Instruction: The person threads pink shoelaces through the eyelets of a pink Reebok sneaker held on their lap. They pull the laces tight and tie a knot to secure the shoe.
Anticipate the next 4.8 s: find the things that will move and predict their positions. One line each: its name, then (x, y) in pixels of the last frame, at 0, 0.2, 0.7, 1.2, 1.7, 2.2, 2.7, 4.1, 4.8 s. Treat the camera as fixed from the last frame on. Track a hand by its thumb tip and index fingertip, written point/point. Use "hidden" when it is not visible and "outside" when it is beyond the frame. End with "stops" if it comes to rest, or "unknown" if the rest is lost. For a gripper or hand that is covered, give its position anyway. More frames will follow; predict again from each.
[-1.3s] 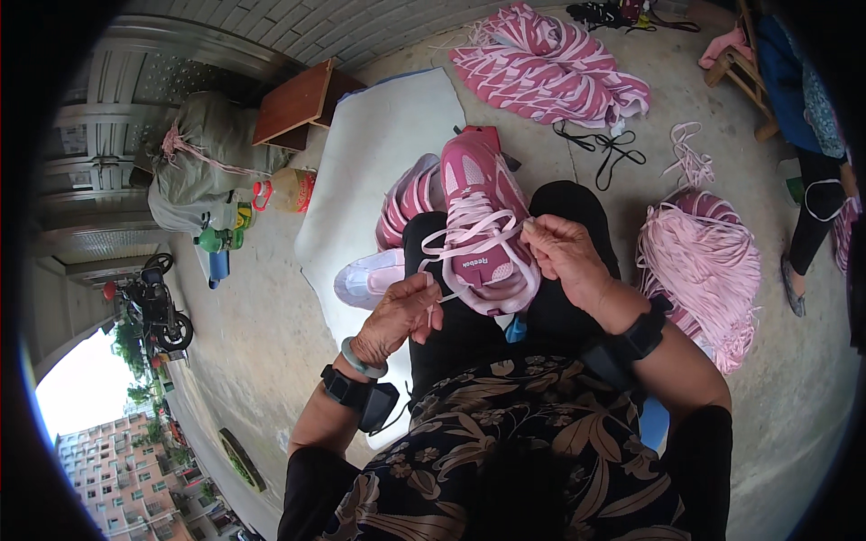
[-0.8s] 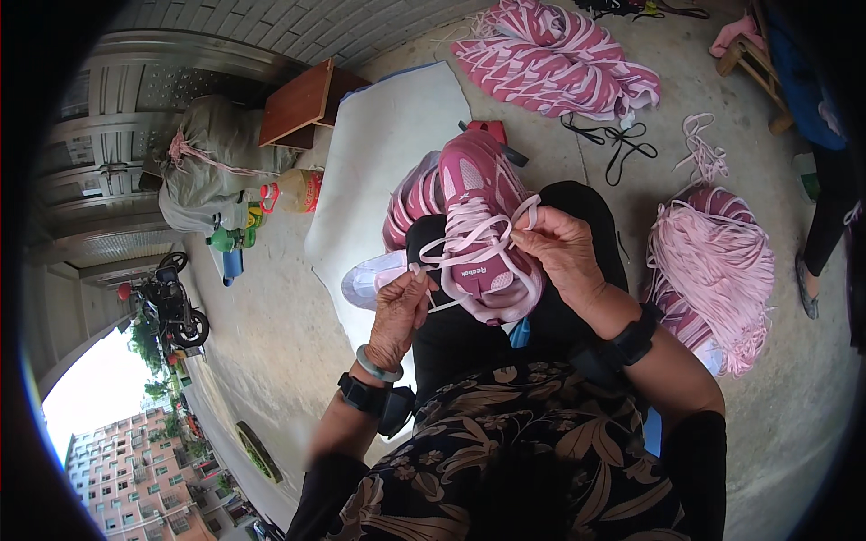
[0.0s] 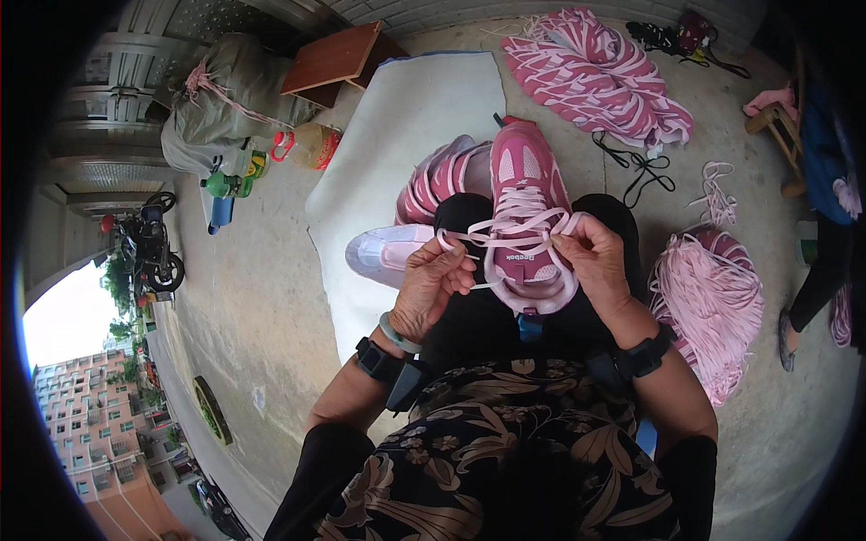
left hand: (457, 248)/(463, 246) (469, 243)/(471, 241) (493, 238)/(489, 235) (504, 238)/(498, 232) (497, 223)/(496, 225) (487, 221)/(487, 224) (483, 219)/(480, 224) (542, 255)/(543, 245) (545, 248)/(548, 244)
right hand: (556, 238)/(564, 240) (566, 237)/(574, 239) (511, 260)/(520, 258) (519, 264)/(527, 256) (516, 249)/(509, 245) (510, 247)/(503, 246) (503, 243)/(502, 247) (562, 263)/(565, 221) (566, 259)/(562, 225)

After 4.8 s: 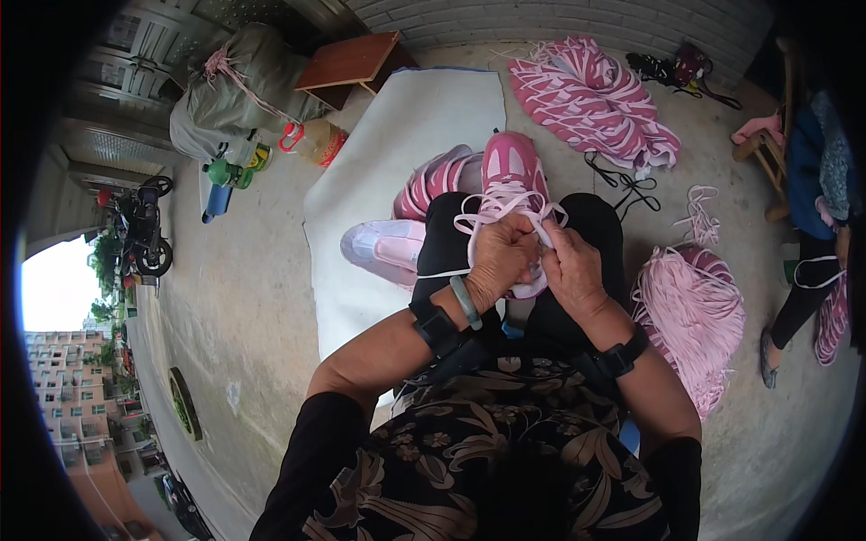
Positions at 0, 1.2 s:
light pink shoelace: (507, 207) (529, 233)
left hand: (533, 239)/(536, 236) (402, 271)/(407, 291)
right hand: (552, 250)/(550, 217) (573, 233)/(571, 226)

